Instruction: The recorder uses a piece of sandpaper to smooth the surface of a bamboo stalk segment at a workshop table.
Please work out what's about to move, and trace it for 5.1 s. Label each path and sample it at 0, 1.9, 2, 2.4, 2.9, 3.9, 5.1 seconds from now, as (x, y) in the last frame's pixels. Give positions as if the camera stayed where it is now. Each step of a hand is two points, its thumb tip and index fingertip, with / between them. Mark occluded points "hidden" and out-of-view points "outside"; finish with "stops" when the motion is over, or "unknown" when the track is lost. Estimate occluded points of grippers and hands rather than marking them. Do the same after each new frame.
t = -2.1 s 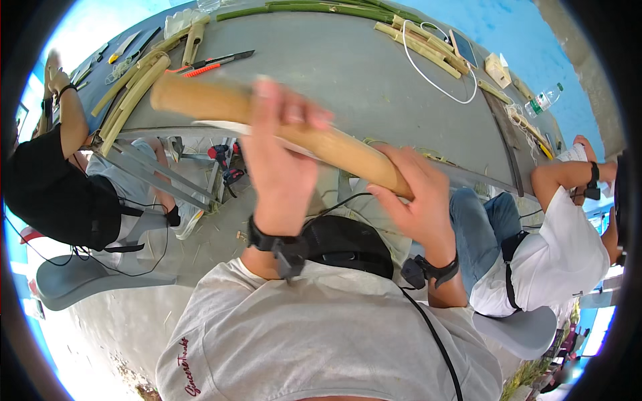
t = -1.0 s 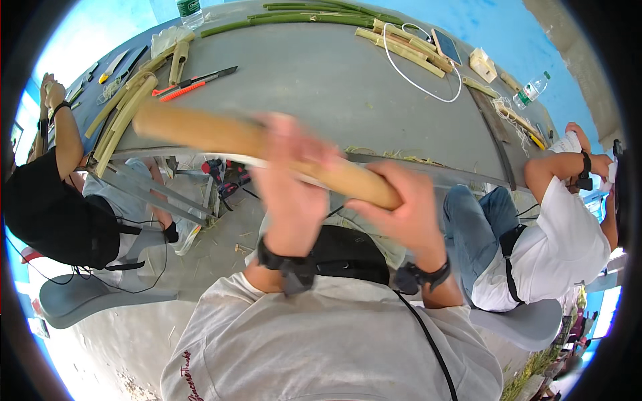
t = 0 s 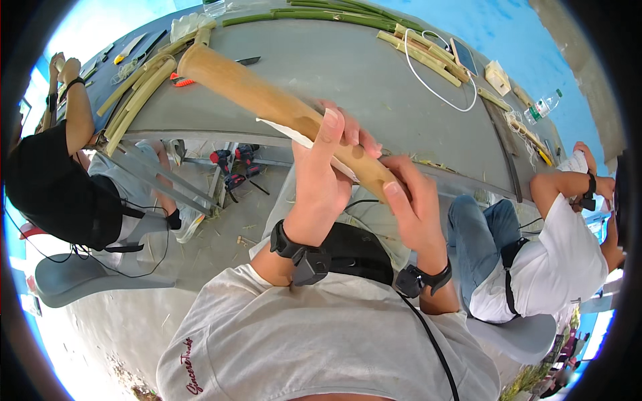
thick tan-green bamboo segment: (291, 112) (345, 129) (351, 135) (343, 130) (365, 134) (340, 118) (367, 134)
white-backed sandpaper sheet: (303, 140) (285, 120) (262, 117) (284, 120) (258, 113) (290, 116) (262, 115)
left hand: (305, 103)/(327, 119) (246, 71)/(277, 83) (239, 71)/(271, 81) (261, 72)/(289, 86) (229, 73)/(257, 82) (285, 80)/(314, 96) (243, 78)/(271, 84)
right hand: (394, 177)/(389, 172) (453, 171)/(447, 169) (457, 170)/(451, 169) (446, 171)/(443, 163) (485, 170)/(480, 160) (465, 164)/(448, 155) (481, 172)/(463, 166)

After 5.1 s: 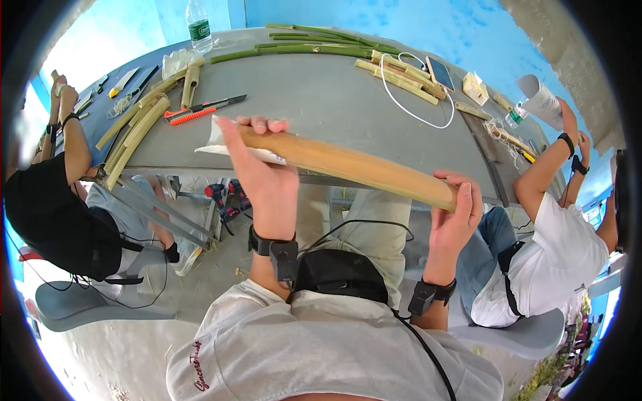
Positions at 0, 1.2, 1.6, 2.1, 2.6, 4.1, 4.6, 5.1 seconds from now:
thick tan-green bamboo segment: (346, 163) (325, 131) (339, 126) (400, 145) (396, 131) (301, 116) (325, 105) (376, 130)
white-backed sandpaper sheet: (251, 152) (352, 158) (347, 147) (306, 124) (339, 114) (317, 138) (323, 104) (348, 121)
left hand: (232, 119)/(257, 124) (361, 131)/(376, 146) (355, 113)/(380, 133) (269, 91)/(313, 98) (303, 60)/(347, 82) (324, 106)/(342, 120) (340, 81)/(353, 97) (335, 74)/(349, 86)
right hand: (459, 185)/(441, 181) (440, 180)/(419, 174) (458, 176)/(437, 165) (517, 183)/(494, 168) (487, 162)/(457, 148) (417, 169)/(402, 159) (414, 181)/(407, 166) (457, 173)/(441, 172)

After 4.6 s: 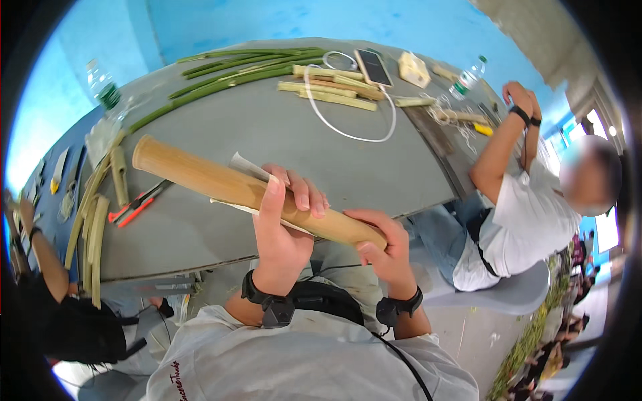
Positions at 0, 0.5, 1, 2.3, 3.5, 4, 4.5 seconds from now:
thick tan-green bamboo segment: (256, 193) (315, 208) (253, 236) (268, 248) (244, 253) (257, 251) (274, 254)
white-backed sandpaper sheet: (253, 210) (283, 224) (246, 249) (228, 265) (211, 270) (223, 266) (237, 270)
left hand: (263, 175)/(282, 186) (254, 179)/(274, 183) (199, 212)/(228, 223) (200, 239)/(211, 253) (187, 247)/(194, 265) (205, 243)/(209, 258) (217, 247)/(217, 262)
right hand: (365, 237)/(355, 217) (409, 208)/(391, 204) (387, 292)/(385, 302) (395, 328)/(385, 316) (416, 283)/(414, 293) (392, 314)/(391, 324) (415, 308)/(419, 319)

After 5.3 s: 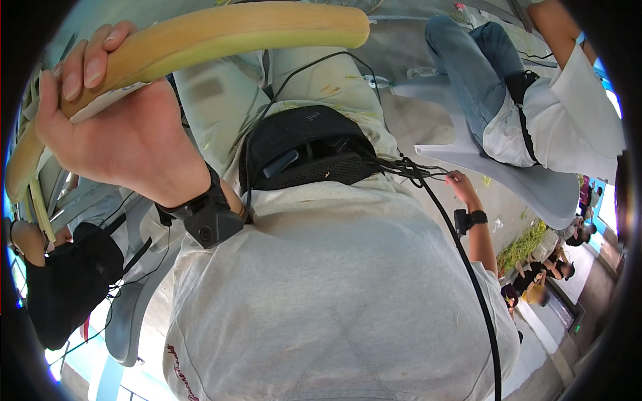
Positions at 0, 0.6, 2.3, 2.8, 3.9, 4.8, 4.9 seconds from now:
thick tan-green bamboo segment: (169, 47) (166, 51) (83, 138) (140, 48) (144, 77) (144, 104) (155, 78)
white-backed sandpaper sheet: (102, 101) (101, 105) (82, 165) (158, 69) (105, 121) (130, 145) (145, 114)
left hand: (54, 84)/(64, 105) (53, 86)/(63, 105) (46, 145)/(58, 150) (162, 14)/(170, 23) (129, 33)/(129, 50) (158, 66)/(156, 82) (179, 39)/(175, 54)
right hand: (446, 174)/(450, 181) (515, 157)/(522, 165) (429, 145)/(408, 122) (451, 116)/(448, 120) unknown

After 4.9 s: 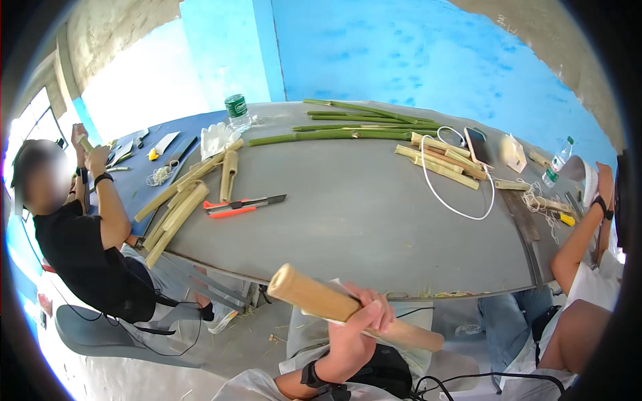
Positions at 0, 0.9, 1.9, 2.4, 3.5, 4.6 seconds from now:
thick tan-green bamboo segment: (351, 311) (352, 297) (296, 349) (319, 363) (335, 369) (336, 308)
white-backed sandpaper sheet: (336, 322) (341, 307) (274, 348) (297, 358) (319, 375) (254, 295)
left hand: (374, 305)/(365, 307) (378, 294)/(363, 291) (266, 325)/(266, 327) (296, 341)/(294, 343) (314, 349)/(318, 353) (286, 275)/(297, 288)

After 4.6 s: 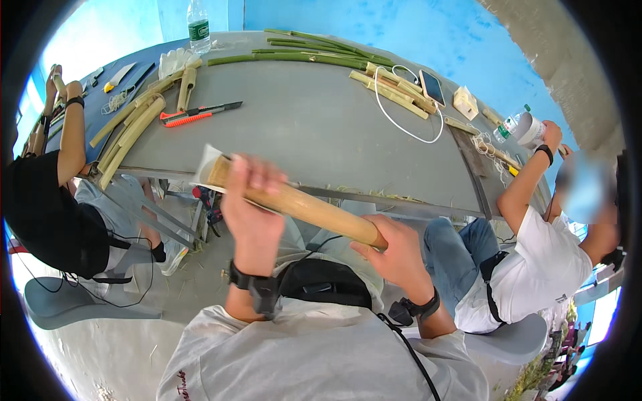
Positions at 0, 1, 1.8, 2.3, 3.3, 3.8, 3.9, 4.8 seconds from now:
thick tan-green bamboo segment: (296, 203) (303, 197) (296, 200) (283, 191) (294, 186) (310, 197) (313, 201) (300, 203)
white-backed sandpaper sheet: (216, 186) (276, 196) (242, 185) (278, 206) (300, 207) (262, 187) (227, 174) (216, 178)
left hand: (248, 162)/(258, 177) (299, 170)/(304, 179) (252, 160)/(275, 167) (273, 184)/(296, 182) (309, 189)/(319, 183) (286, 171)/(299, 166) (253, 163)/(272, 159) (234, 165)/(264, 160)
right hand: (353, 245)/(362, 222) (359, 247)/(369, 231) (358, 243)/(364, 232) (355, 258)/(360, 237) (358, 250)/(369, 231) (384, 228)/(378, 224) (383, 231)/(379, 226) (378, 236)/(371, 228)

